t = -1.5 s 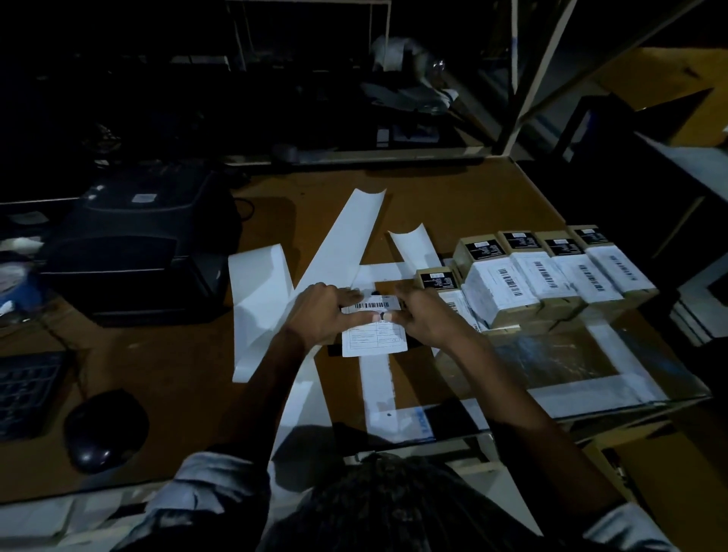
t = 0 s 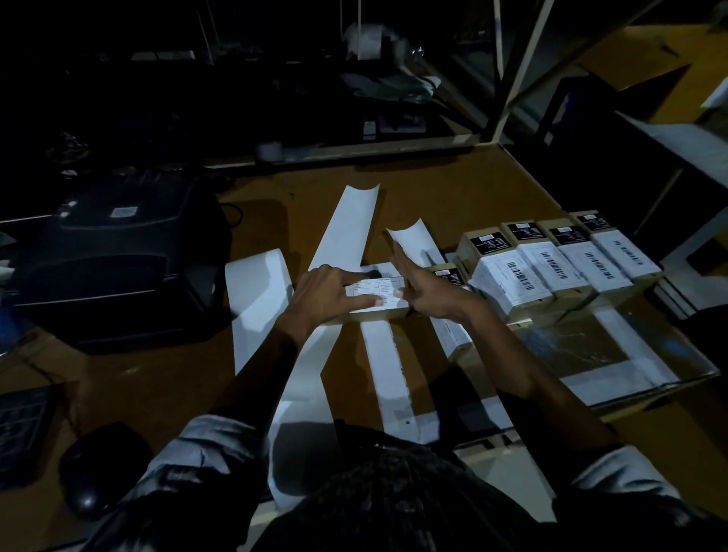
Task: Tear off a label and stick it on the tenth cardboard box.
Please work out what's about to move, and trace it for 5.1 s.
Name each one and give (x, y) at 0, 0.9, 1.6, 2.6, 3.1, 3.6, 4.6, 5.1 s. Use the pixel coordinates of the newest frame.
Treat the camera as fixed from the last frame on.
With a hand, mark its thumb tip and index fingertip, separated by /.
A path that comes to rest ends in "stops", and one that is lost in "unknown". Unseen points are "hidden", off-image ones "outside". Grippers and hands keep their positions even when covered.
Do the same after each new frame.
small cardboard box: (366, 298) (369, 295) (372, 293) (364, 290) (367, 292) (394, 294) (471, 290) (466, 290)
white barcode label: (377, 293) (376, 289) (376, 285) (368, 283) (371, 285) (399, 296) (477, 297) (473, 292)
left hand: (379, 293)/(363, 273) (378, 298)/(362, 276) (362, 315)/(361, 272) (360, 312)/(342, 280) (360, 317)/(345, 276) (370, 298)/(371, 260) (460, 285)/(455, 276) (465, 293)/(468, 295)
right hand: (398, 294)/(393, 240) (381, 305)/(388, 260) (400, 310)/(393, 254) (378, 287)/(394, 261) (386, 291)/(404, 262) (412, 315)/(429, 283) (467, 346)/(493, 316) (469, 348)/(485, 302)

